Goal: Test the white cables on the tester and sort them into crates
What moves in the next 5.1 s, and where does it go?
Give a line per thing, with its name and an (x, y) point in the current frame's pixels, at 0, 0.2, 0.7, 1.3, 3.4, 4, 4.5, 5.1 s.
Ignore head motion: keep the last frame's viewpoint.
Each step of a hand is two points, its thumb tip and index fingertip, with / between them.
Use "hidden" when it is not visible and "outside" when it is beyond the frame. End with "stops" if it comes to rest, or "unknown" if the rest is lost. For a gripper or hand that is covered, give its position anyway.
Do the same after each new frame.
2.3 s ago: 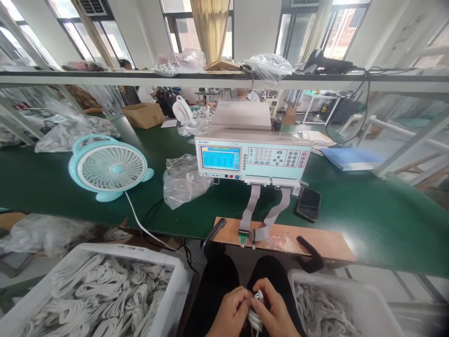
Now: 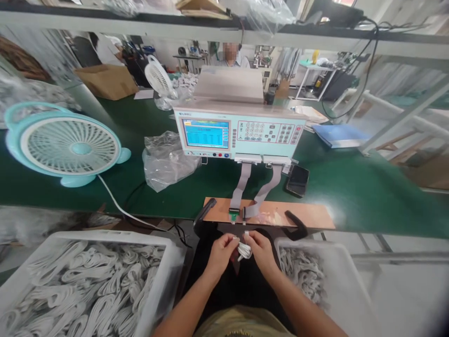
coiled white cable: (244, 250) (243, 246) (244, 246) (241, 245) (238, 246) (248, 262) hidden hidden
coiled white cable: hidden hidden hidden hidden (215, 271) (226, 274) (234, 277) (243, 251)
left hand: (239, 239)/(238, 245) (238, 235)/(238, 241) (235, 232)/(238, 239) (234, 228)/(234, 238) (228, 229)/(231, 238) (249, 241)/(242, 254) (237, 240)/(239, 248) (237, 240)/(241, 239)
right hand: (246, 235)/(246, 242) (244, 231)/(243, 236) (244, 227)/(243, 232) (243, 226)/(241, 229) (243, 226)/(238, 227) (246, 243)/(246, 248) (297, 272)/(299, 269) (245, 263)/(244, 261)

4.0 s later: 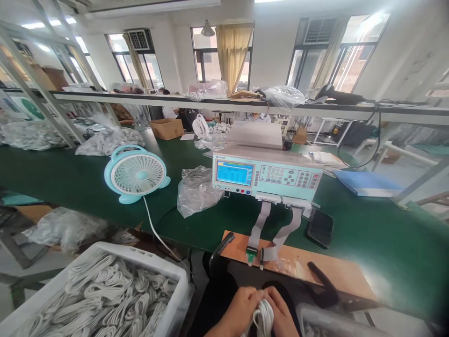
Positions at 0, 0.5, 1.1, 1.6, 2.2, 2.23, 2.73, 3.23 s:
coiled white cable: (237, 331) outside (258, 303) (250, 328) (252, 328) (253, 324) (258, 297) (261, 292)
left hand: (265, 290)/(256, 307) (252, 288)/(253, 299) (253, 286)/(257, 286) (255, 308)/(250, 317) (255, 304)/(254, 311) (256, 303)/(255, 309) (252, 289)/(256, 285) (251, 274)/(253, 287)
right hand: (263, 291)/(262, 300) outside (261, 320)/(258, 318) (259, 325)/(258, 328) (265, 322)/(263, 329) (265, 320)/(263, 327) (263, 277)/(260, 281) (261, 270)/(261, 275)

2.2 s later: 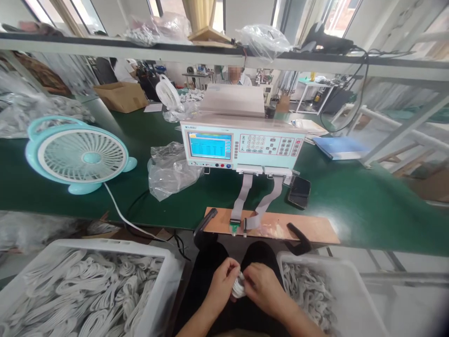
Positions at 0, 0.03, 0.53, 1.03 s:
coiled white cable: (238, 286) (239, 282) (242, 260) (245, 256)
left hand: (240, 266)/(240, 271) (240, 265)/(240, 270) (236, 255)/(240, 251) (234, 243)/(237, 253)
right hand: (249, 278)/(248, 284) (249, 276)/(248, 282) (246, 243)/(244, 246) (244, 238)/(244, 242)

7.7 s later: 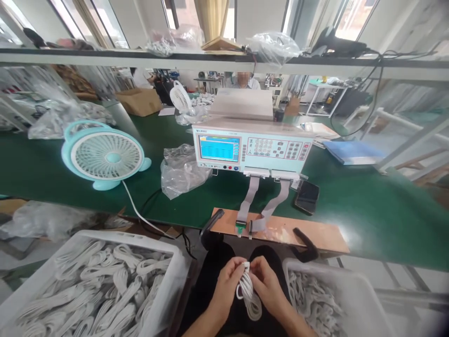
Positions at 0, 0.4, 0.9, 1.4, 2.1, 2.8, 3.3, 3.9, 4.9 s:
coiled white cable: (248, 291) (239, 290) (247, 264) (248, 262) (249, 261) (250, 259) (249, 260) (247, 264) hidden
coiled white cable: hidden hidden hidden hidden hidden hidden (102, 318) (231, 279) (251, 293)
left hand: (244, 266)/(246, 264) (240, 264)/(241, 269) (240, 258)/(242, 250) (238, 248)/(241, 251) (239, 241)/(240, 252) (159, 266)/(163, 261) (103, 299)/(110, 285) (240, 241)/(241, 250) unknown
right hand: (249, 273)/(250, 273) (247, 277)/(247, 284) (251, 245)/(249, 249) (250, 243)/(250, 248) (249, 242)/(247, 245) (247, 241)/(248, 239) (247, 242)/(246, 240) (247, 243)/(248, 250) (255, 290)/(254, 289)

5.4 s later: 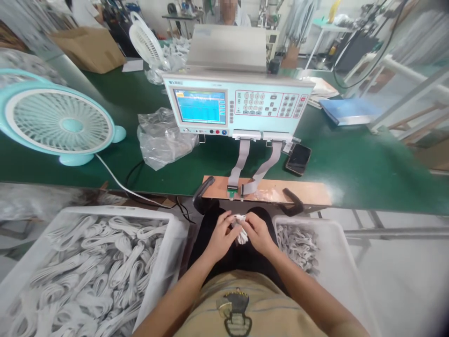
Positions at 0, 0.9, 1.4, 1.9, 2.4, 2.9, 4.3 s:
coiled white cable: (241, 231) (239, 220) (243, 221) (241, 217) stops
left hand: (239, 228)/(239, 216) (229, 220)/(233, 211) (232, 208)/(234, 217) (231, 202)/(235, 211) (188, 210)/(196, 209) (152, 231)/(155, 224) (189, 214)/(195, 213)
right hand: (242, 223)/(239, 228) (241, 207)/(238, 211) (241, 204)/(239, 208) (241, 204)/(239, 208) (240, 203)/(238, 204) stops

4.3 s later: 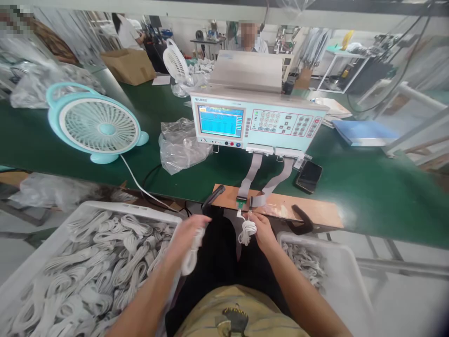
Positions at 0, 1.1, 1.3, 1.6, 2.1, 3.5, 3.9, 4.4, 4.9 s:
coiled white cable: (192, 253) (246, 245) (240, 238) (242, 238) (247, 232) (244, 227) (244, 227) (242, 227) (246, 240)
coiled white cable: hidden hidden hidden hidden hidden hidden hidden (159, 255) (232, 254)
left hand: (198, 221)/(203, 221) (247, 231)/(248, 233) (246, 237)/(246, 235) (243, 228)/(245, 226) (243, 222)/(244, 225) (171, 223)/(179, 221) (144, 254)/(153, 245) (161, 228)/(166, 222) (243, 218)/(240, 227)
right hand: (249, 213)/(245, 216) (249, 247)/(247, 247) (250, 238)/(248, 240) (249, 225)/(246, 228) (249, 217)/(248, 221) (247, 215)/(247, 215) (246, 217)/(246, 215) (248, 213)/(244, 215) (249, 219)/(250, 228)

